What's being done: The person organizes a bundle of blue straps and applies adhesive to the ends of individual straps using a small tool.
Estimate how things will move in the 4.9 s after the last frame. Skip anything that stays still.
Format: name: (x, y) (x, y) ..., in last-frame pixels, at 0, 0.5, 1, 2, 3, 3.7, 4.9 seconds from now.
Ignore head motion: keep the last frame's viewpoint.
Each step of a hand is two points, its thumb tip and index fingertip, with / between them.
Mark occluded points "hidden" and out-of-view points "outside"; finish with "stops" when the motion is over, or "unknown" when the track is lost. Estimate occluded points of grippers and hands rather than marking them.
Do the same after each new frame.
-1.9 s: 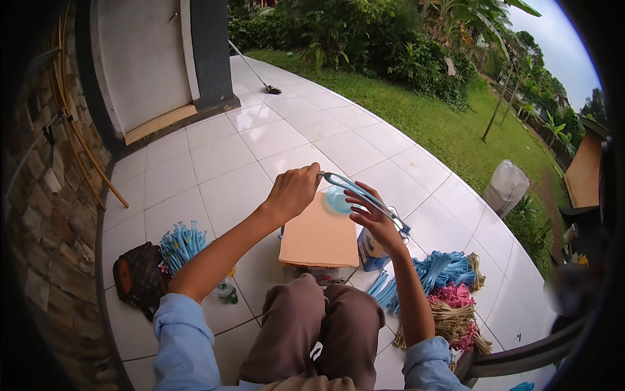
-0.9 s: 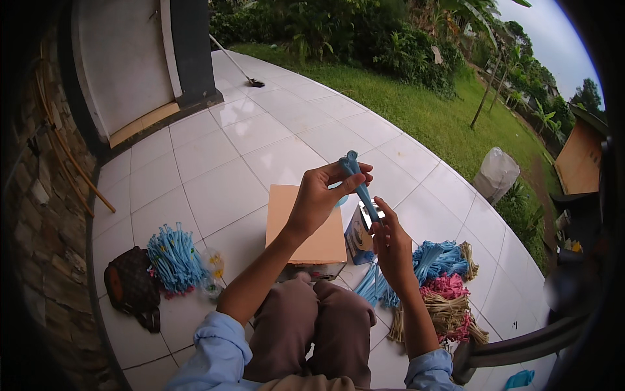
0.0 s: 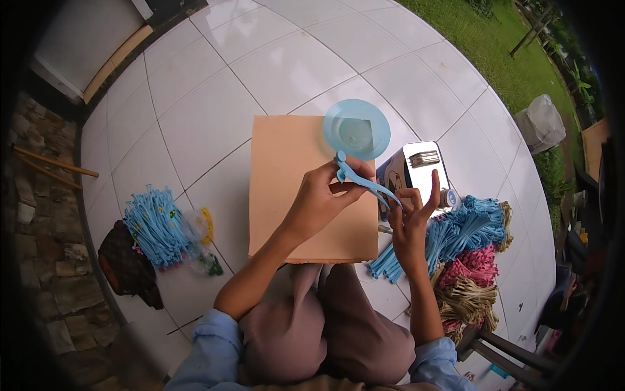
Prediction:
blue sandal strap pair: (376, 188) (375, 191) (371, 185) (371, 182) (365, 181) (368, 181) (450, 216)
left hand: (364, 186)/(363, 169) (326, 185)/(323, 179) (322, 190)/(340, 180) (327, 202)/(342, 184) (332, 201)/(349, 184) (329, 202)/(347, 185) (334, 236)/(300, 237)
right hand: (398, 203)/(436, 173) (384, 188)/(433, 147) (378, 184)/(416, 135) (377, 182)/(409, 139) (356, 166)/(361, 145) (373, 198)/(363, 179) (473, 214)/(526, 147)

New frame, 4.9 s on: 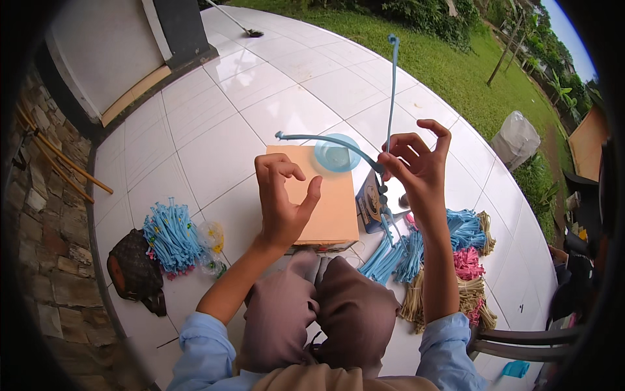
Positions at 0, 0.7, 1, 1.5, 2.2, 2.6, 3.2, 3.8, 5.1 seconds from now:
blue sandal strap pair: (379, 170) (133, 187) (220, 235) (243, 216) (245, 223) stops
blue sandal strap pair: hidden hidden hidden hidden hidden hidden (379, 258) (391, 248) (429, 247)
left hand: (321, 183)/(305, 177) (141, 157)/(145, 164) (207, 199)/(213, 206) (234, 214)/(236, 212) (315, 169)/(321, 163) (391, 258)/(391, 253) (377, 263)/(374, 259) (390, 248)/(391, 251) (411, 252)/(408, 245)
right hand: (380, 157)/(414, 128) (178, 204)/(194, 160) (225, 245)/(242, 219) (253, 232)/(262, 212) (341, 184)/(349, 149) (396, 239)/(397, 229) (381, 262)/(395, 259) (401, 258)/(411, 261) (428, 259)/(447, 254)

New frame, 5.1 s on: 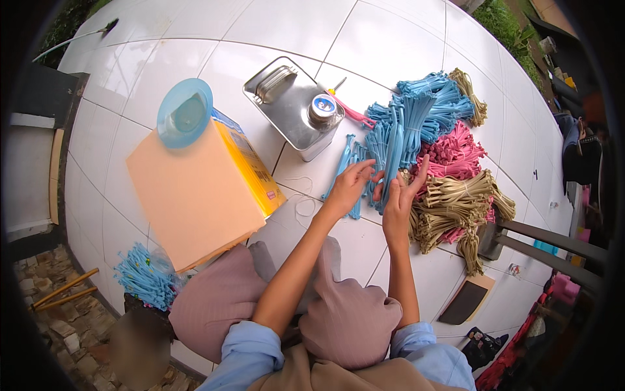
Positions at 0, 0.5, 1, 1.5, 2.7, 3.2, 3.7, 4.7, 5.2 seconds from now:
blue sandal strap pair: (393, 156) (211, 244) (111, 235) (141, 213) (116, 227) (105, 355) (202, 287) (229, 163) (221, 144)
left hand: (369, 168)/(364, 156) (213, 297)/(235, 255) (127, 269)/(135, 256) (154, 256)/(152, 222) (160, 250)/(106, 224) (131, 359)/(194, 333) (183, 313)/(170, 265) (208, 189)/(202, 170) (201, 179)/(200, 158)
right hand: (396, 178)/(426, 158) (264, 314)/(407, 226) (154, 279)/(131, 212) (159, 246)/(192, 153) (191, 341)/(158, 246) unknown

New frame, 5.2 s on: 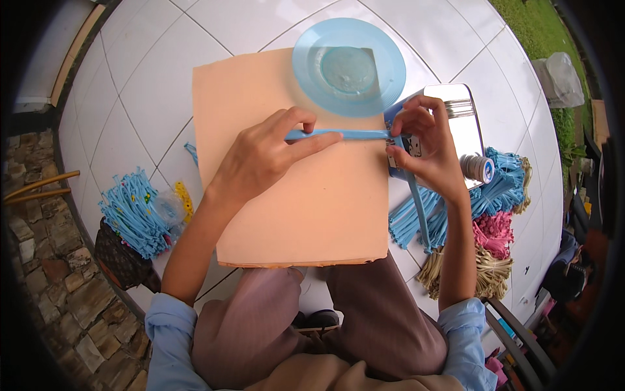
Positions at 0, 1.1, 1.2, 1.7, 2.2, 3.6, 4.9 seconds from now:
right hand: (390, 146)/(407, 105) (373, 173)/(409, 139) (372, 174)/(409, 141) (374, 166)/(398, 151) (386, 139)/(400, 97) (379, 146)/(378, 115) (356, 121)/(363, 93)

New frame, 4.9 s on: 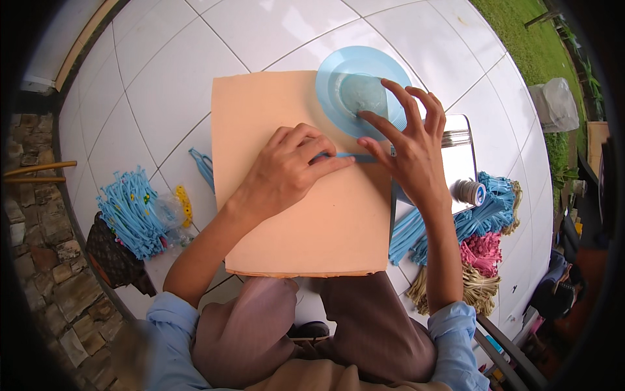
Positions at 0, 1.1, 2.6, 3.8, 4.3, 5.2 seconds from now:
blue sandal strap pair: (365, 158) (374, 158) (330, 365) (319, 213) stops
round metal can cap: (475, 194) (475, 194) (475, 194) (475, 190) (410, 217) (408, 215)
left hand: (326, 175)/(347, 159) (323, 171)/(347, 157) (379, 312)/(392, 215) (439, 197)/(456, 159) (442, 201)/(459, 162) (431, 141)/(438, 122)
right hand: (365, 144)/(373, 119) (383, 180)/(384, 164) (513, 245)/(544, 184) (458, 190)/(482, 175) (402, 217)/(426, 204) (399, 185)/(457, 184)

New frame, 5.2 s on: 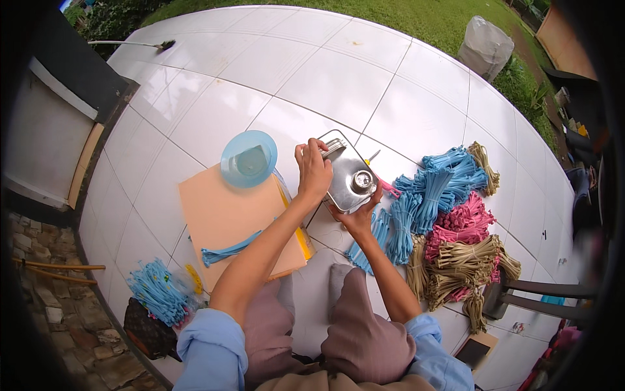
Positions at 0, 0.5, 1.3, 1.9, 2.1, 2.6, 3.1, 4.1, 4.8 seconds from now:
blue and white metal glue can: (346, 173) (369, 126) (186, 123) (173, 167) (169, 170) (171, 160) (173, 147) (177, 140) (175, 149)
left hand: (329, 162)/(323, 146) (340, 104)/(319, 85) (131, 215)/(170, 167) (130, 214)/(141, 201) (127, 212)/(128, 201) (121, 190)/(114, 182) (122, 168)/(116, 165) (123, 147)/(114, 146) (121, 159)/(115, 158)
right hand: (332, 207)/(379, 181) (346, 180)/(433, 145) (104, 161)/(238, 33) (191, 177)/(227, 149) (203, 173)/(220, 154) (222, 168)/(223, 155) (224, 155)/(226, 149) (232, 151)/(222, 151) (224, 155)/(215, 154)

